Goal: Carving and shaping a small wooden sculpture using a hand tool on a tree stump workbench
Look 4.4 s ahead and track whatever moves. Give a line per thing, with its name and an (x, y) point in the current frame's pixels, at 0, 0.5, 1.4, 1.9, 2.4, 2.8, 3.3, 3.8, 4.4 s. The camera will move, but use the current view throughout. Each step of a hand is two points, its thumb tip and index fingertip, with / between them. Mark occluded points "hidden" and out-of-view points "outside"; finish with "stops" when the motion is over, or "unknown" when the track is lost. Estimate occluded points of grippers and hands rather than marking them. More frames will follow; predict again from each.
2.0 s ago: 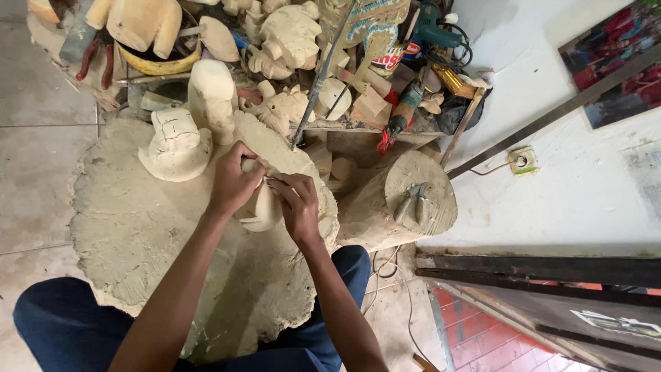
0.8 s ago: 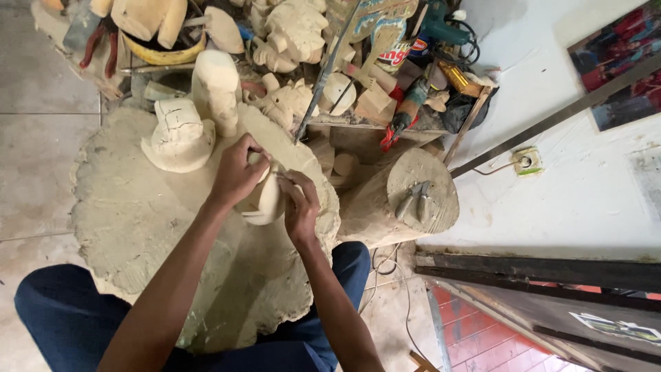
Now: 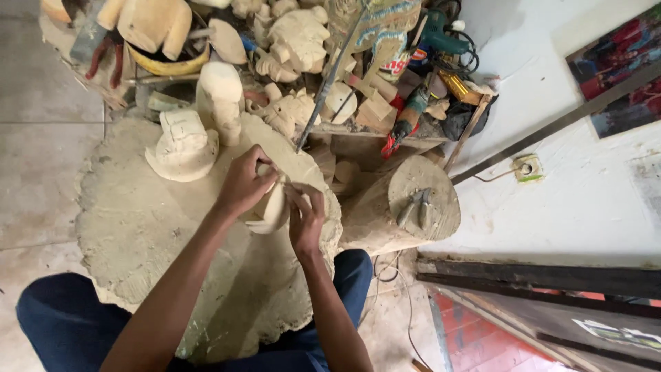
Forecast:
small pale wooden head carving: (268, 204) (267, 202) (262, 204) (267, 193) (260, 195) (260, 196) (267, 193) (272, 190) (273, 189)
small folded piece of sandpaper: (286, 184) (281, 198) (270, 193) (309, 193) (291, 197) (283, 199) (288, 190) (299, 193) (286, 179)
left hand: (274, 171)/(270, 166) (275, 170)/(269, 165) (276, 170)/(269, 165) (268, 181)/(253, 169) (255, 220)/(237, 190) (272, 216)/(250, 199) (278, 210)/(275, 175) (278, 212)/(279, 170) (287, 204)/(275, 172)
right hand: (289, 194)/(285, 190) (281, 205)/(276, 208) (278, 198)/(271, 200) (313, 196)/(309, 188) (294, 205)/(291, 197) (286, 207)/(282, 197) (293, 198)/(287, 189) (301, 198)/(300, 188) (293, 190)/(285, 181)

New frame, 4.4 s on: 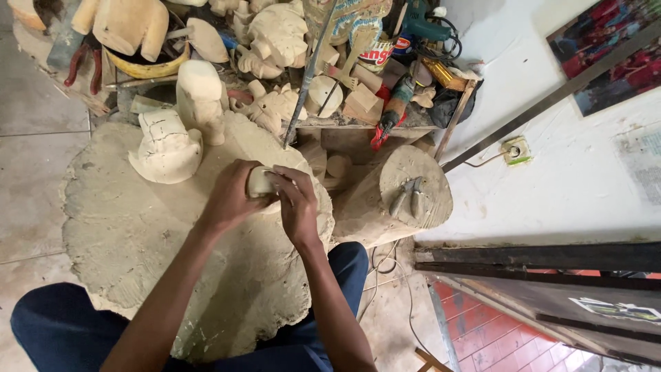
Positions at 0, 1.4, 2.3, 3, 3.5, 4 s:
small folded piece of sandpaper: (271, 173) (272, 166) (278, 180) (275, 185) (276, 185) (280, 182)
right hand: (278, 183)/(270, 175) (279, 171)/(271, 168) (283, 183)/(276, 180) (279, 189)/(273, 187) stops

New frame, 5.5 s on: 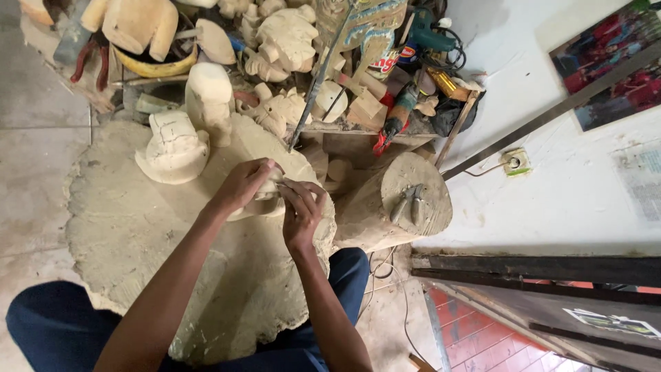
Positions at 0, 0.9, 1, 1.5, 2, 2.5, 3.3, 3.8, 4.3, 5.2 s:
small folded piece of sandpaper: (280, 183) (281, 183) (288, 179) (288, 180) (286, 181) (293, 182) (286, 183) (285, 181) (288, 184) (282, 190)
left hand: (271, 164)/(265, 184) (264, 176)/(278, 164) (263, 176)/(275, 163) (270, 188)/(272, 165) (274, 198)/(275, 165) (275, 196)/(273, 161) (282, 201)/(278, 159) (281, 199)/(277, 163) (276, 182)/(280, 167) (273, 181)/(280, 167)
right hand: (282, 190)/(278, 188) (284, 186)/(279, 188) (292, 183)/(287, 184) (290, 182)/(287, 175) (292, 183)/(285, 183) (298, 183)/(290, 178) (290, 188)/(286, 185) (290, 186)/(285, 183) (291, 189)/(287, 186) (286, 195)/(282, 191)

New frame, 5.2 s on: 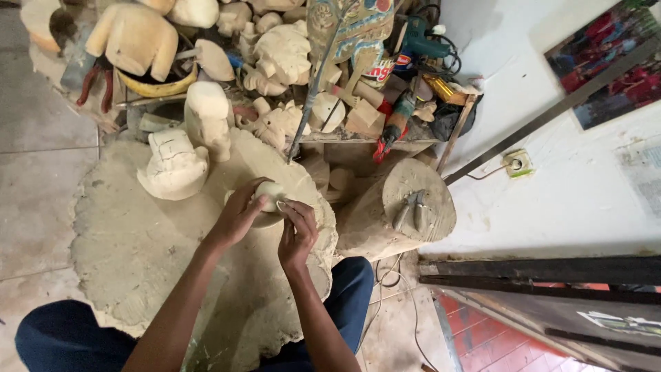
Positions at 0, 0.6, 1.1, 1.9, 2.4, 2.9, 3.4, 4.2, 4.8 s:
left hand: (270, 195)/(276, 181) (268, 196)/(273, 180) (270, 196)/(274, 182) (268, 194)/(271, 178) (269, 198)/(272, 181) (262, 194)/(272, 183) (267, 204)/(272, 187) (253, 183)/(266, 185) (247, 180)/(258, 179)
right hand: (283, 208)/(279, 205) (289, 195)/(283, 194) (289, 203)/(283, 201) (286, 202)/(281, 201) (285, 202)/(280, 201) (282, 205)/(276, 201) (287, 209)/(281, 208) (290, 205)/(284, 200) (279, 198)/(274, 192)

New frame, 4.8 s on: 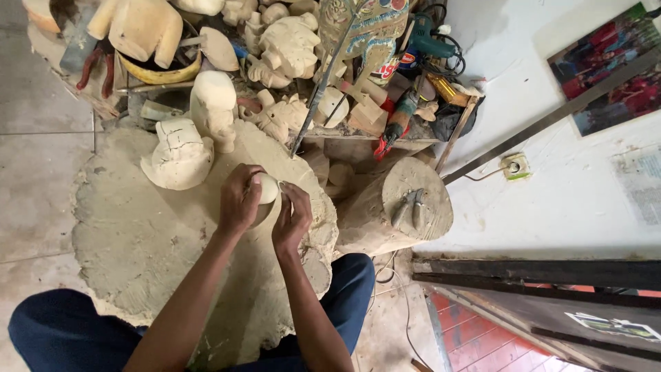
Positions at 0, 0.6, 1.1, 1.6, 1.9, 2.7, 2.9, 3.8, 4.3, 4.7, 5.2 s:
left hand: (255, 174)/(264, 173) (254, 174)/(265, 174) (258, 175)/(267, 174) (256, 177)/(266, 176) (255, 174)/(265, 173) (255, 173)/(266, 175) (257, 173)/(266, 175) (257, 176)/(266, 173) (258, 177)/(272, 176) (261, 177)/(273, 173) (277, 181)/(277, 174)

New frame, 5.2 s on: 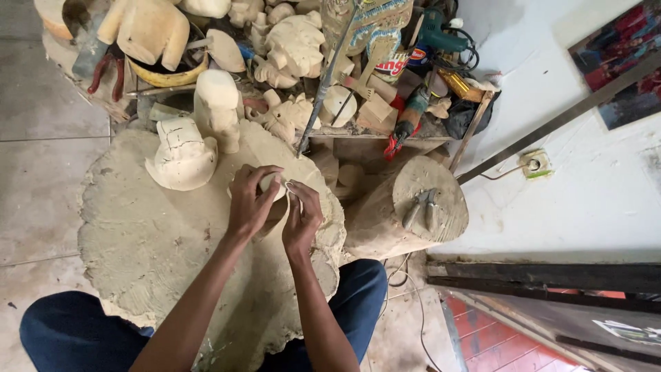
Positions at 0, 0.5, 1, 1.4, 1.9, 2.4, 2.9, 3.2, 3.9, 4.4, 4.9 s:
small folded piece of sandpaper: (287, 186) (287, 188) (286, 188) (291, 188) (283, 182) (284, 183) (283, 184) (281, 184) (285, 187) (310, 188) (310, 197)
left hand: (279, 179)/(279, 172) (268, 177)/(281, 173) (277, 183)/(280, 179) (277, 181)/(276, 182) (269, 176)/(266, 173) (269, 177)/(269, 177) (265, 172)/(268, 175) (266, 171)/(268, 175) (264, 172)/(270, 176) (282, 196)/(274, 165) (284, 216)/(285, 178)
right hand: (292, 193)/(289, 186) (290, 194)/(286, 189) (291, 195)/(286, 187) (293, 191)/(290, 185) (287, 188)/(281, 183) (286, 189)/(282, 184) (286, 190)/(283, 183) (287, 190)/(281, 181) (288, 191)/(283, 187) (312, 192)/(309, 185) (314, 200)/(309, 193)

